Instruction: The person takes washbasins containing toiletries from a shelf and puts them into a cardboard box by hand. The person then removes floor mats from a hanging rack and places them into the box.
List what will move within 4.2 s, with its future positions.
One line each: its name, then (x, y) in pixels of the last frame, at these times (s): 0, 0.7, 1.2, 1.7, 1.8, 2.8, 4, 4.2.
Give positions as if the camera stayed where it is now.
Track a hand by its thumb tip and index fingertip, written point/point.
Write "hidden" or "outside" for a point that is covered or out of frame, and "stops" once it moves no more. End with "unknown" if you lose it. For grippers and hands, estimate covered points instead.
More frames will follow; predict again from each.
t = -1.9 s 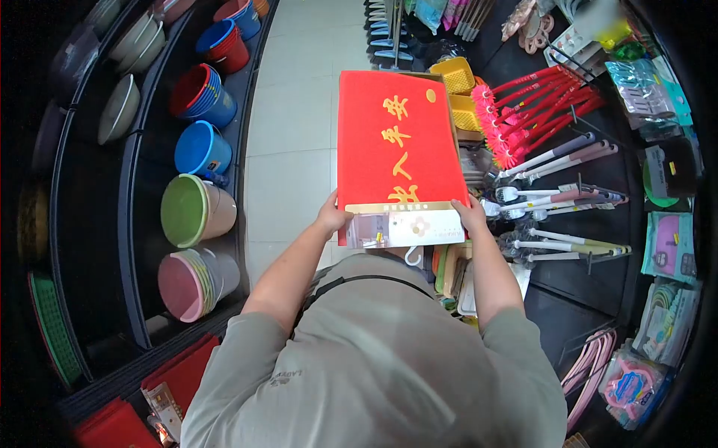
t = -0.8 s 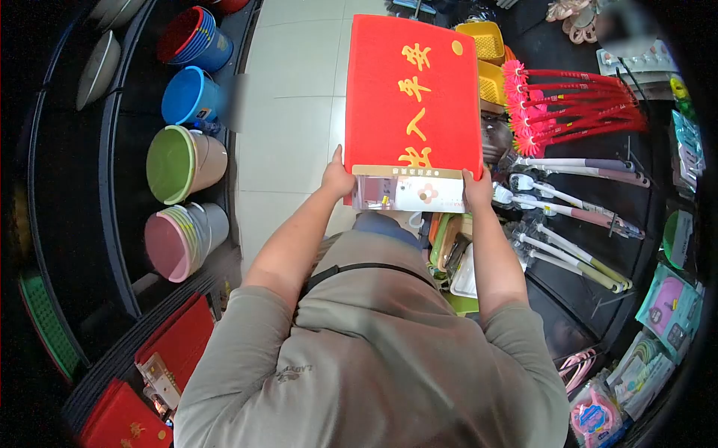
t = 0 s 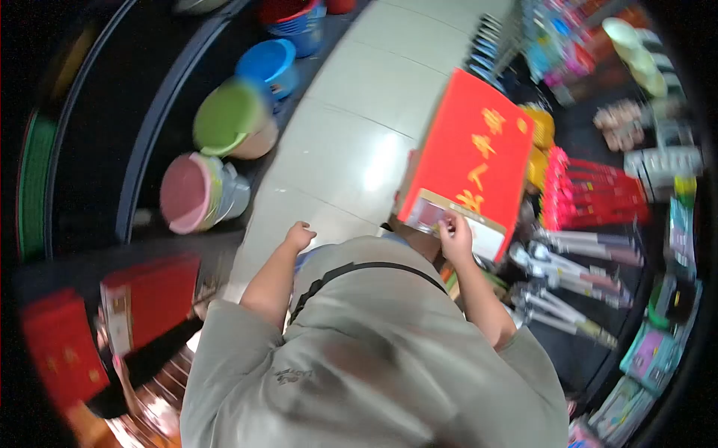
red mat with clover and English text: (151, 298) (151, 298) (151, 298) (150, 295) (149, 296) (212, 247) (246, 232) (237, 238)
left hand: (315, 234)/(308, 226) (215, 333)/(214, 331) (121, 350)/(112, 352) (113, 337)/(110, 339) (112, 340)/(109, 342) (151, 308)/(153, 310) (157, 292)/(168, 281) (147, 291)/(156, 284)
right hand: (442, 224)/(447, 216) (248, 284)/(247, 277) (270, 277)/(272, 268) (324, 275)/(330, 270) (321, 274)/(326, 269) (273, 289)/(276, 283) (222, 291)/(224, 275) (216, 297)/(222, 279)

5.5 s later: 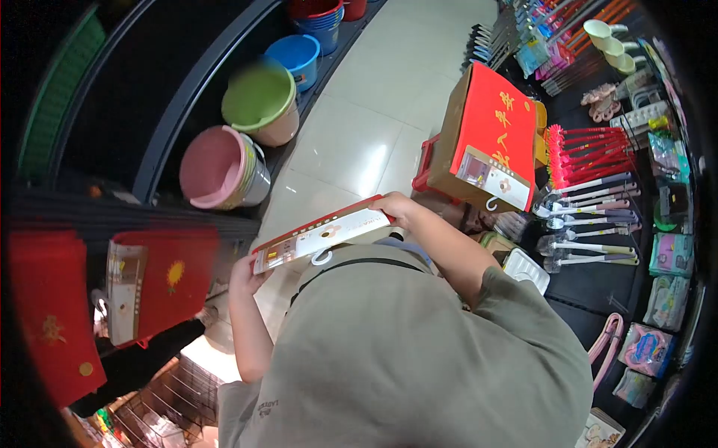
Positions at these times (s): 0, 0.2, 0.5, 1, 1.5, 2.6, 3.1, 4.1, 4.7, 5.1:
red mat with clover and English text: (320, 227) (352, 176) (476, 28) (521, 108) (510, 134) (502, 134) (505, 133) (497, 133) stops
left hand: (254, 250)/(262, 248) (275, 176)/(280, 173) (423, 23)/(412, 1) (481, 123)/(468, 119) (477, 148)/(465, 140) (470, 165)/(458, 151) (470, 166)/(458, 149) (413, 176)/(403, 171) (290, 290)/(286, 289) (195, 334)/(192, 333)
right hand: (369, 204)/(369, 206) (411, 140)/(407, 138) (571, 73)/(571, 55) (554, 163)/(554, 159) (542, 187)/(547, 183) (521, 201)/(529, 202) (527, 195)/(536, 195) (481, 179)/(481, 174) (393, 210)/(390, 207) (327, 243)/(325, 238)

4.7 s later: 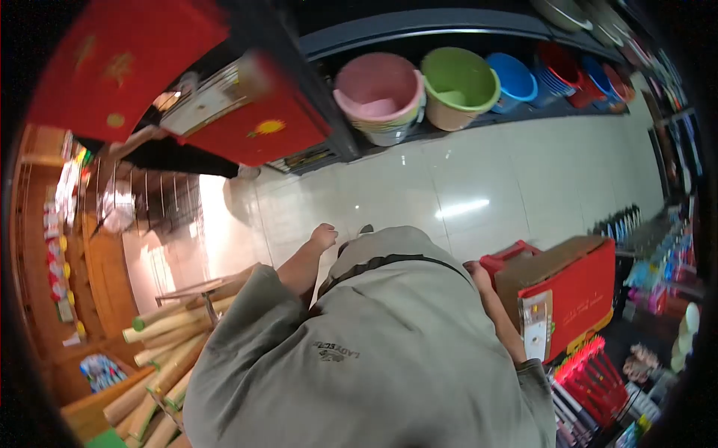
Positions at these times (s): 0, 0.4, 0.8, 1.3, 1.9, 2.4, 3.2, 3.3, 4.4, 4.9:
red sunflower mat: (252, 116) (252, 116) (245, 120) (243, 121) (219, 140) (276, 153) (400, 209) (422, 215) (599, 319) (579, 309)
left hand: (335, 234)/(332, 228) (232, 184)/(231, 180) (175, 129)/(164, 132) (170, 131)/(170, 129) (148, 138)/(141, 142) (216, 129)/(204, 123) (353, 156)/(357, 129) (361, 172)/(366, 147) (490, 259)/(493, 250) (487, 265)/(488, 256)
right hand: (463, 270)/(464, 266) (399, 237)/(401, 232) (406, 249)/(409, 245) (407, 254)/(411, 253) (408, 257)/(410, 254) (383, 203)/(393, 194) (418, 221)/(424, 218) (442, 229)/(448, 225) (584, 350)/(586, 337) (550, 342)/(547, 330)

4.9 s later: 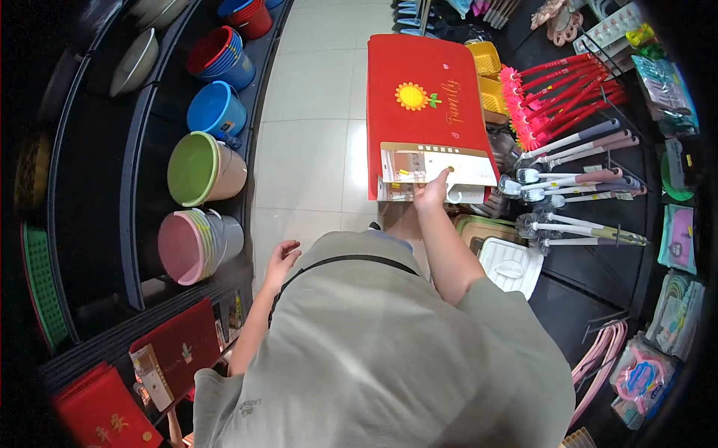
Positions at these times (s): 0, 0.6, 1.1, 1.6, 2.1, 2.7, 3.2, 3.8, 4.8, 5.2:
red sunflower mat: (429, 110) (432, 123) (432, 124) (432, 125) (431, 127) (392, 138) stops
dark red cactus mat: (177, 355) (177, 355) (177, 355) (177, 355) (177, 355) (177, 355) (177, 355) (177, 355) (171, 362) (195, 358)
left hand: (296, 252)/(293, 242) (305, 254)/(304, 245) (317, 244)/(317, 235) (318, 241)/(318, 233) (317, 242)/(317, 234) (283, 268)/(286, 267) (237, 325)/(240, 322) (166, 398)/(161, 401) (153, 406)/(151, 408) (172, 403)/(169, 403)
right hand: (449, 169)/(435, 165) (435, 201)/(418, 197) (434, 210)/(434, 214) (434, 213)/(434, 210) (434, 210)/(432, 211) (394, 241)/(394, 242) (311, 269)/(317, 271) (292, 300)/(295, 292) (283, 301)/(287, 294) (244, 304)/(246, 302)

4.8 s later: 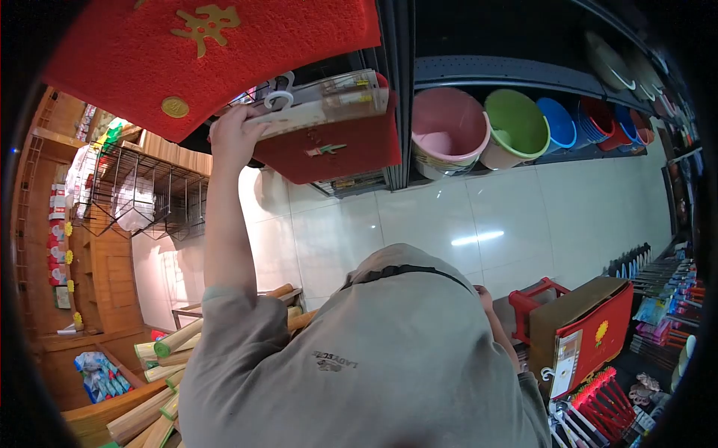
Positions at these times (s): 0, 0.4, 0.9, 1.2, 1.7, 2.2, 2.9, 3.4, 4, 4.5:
dark red cactus mat: (325, 137) (352, 180) (438, 236) (448, 244) (493, 261) (595, 267) (609, 357) (591, 353) (595, 360) (646, 370)
left hand: (266, 123)/(254, 116) (305, 175)/(298, 166) (422, 216)/(423, 208) (461, 240)/(466, 232) (500, 269)/(510, 261) (545, 300)/(549, 295) (568, 328)/(569, 323) (569, 342)/(569, 337) (567, 355)/(568, 351) (567, 344)/(567, 341)
right hand: (469, 289)/(471, 288) (485, 265)/(483, 264) (469, 246)/(480, 227) (473, 267)/(480, 259) (520, 294)/(521, 295) (616, 302)/(612, 301) (596, 380)/(599, 368) (571, 374)/(570, 364) (577, 389)/(575, 380) (644, 392)/(648, 383)

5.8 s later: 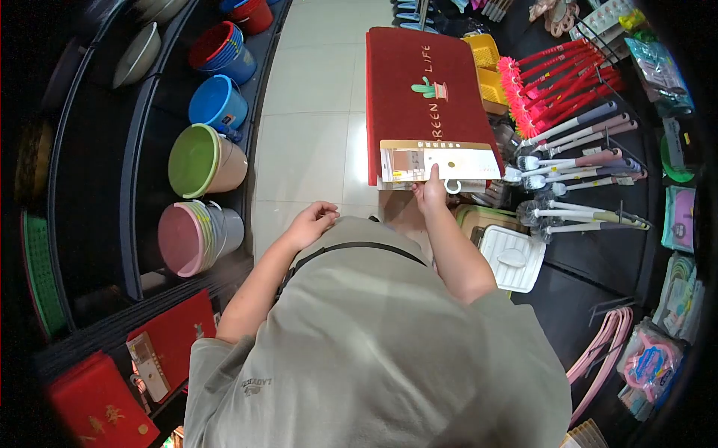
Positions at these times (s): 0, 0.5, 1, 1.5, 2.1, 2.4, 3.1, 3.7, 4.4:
dark red cactus mat: (432, 103) (431, 111) (430, 114) (429, 111) (416, 112) stops
red mat with small white figure: (171, 342) (171, 342) (171, 342) (171, 342) (171, 342) (171, 342) (168, 353) (165, 357) (197, 347)
left hand: (332, 216)/(334, 210) (334, 217)/(338, 212) (334, 220)/(336, 216) (331, 220)/(334, 215) (252, 265)/(252, 255) (218, 320)/(212, 311) (151, 391)/(146, 394) (150, 393)/(148, 395) (171, 378)/(167, 378)
right hand: (435, 165)/(426, 163) (430, 172)/(420, 171) (423, 181)/(419, 179) (420, 185)/(415, 187) (347, 220)/(348, 225) (323, 246)/(328, 244) (301, 279)/(304, 276) (298, 291)/(303, 284) (188, 338)/(184, 329)

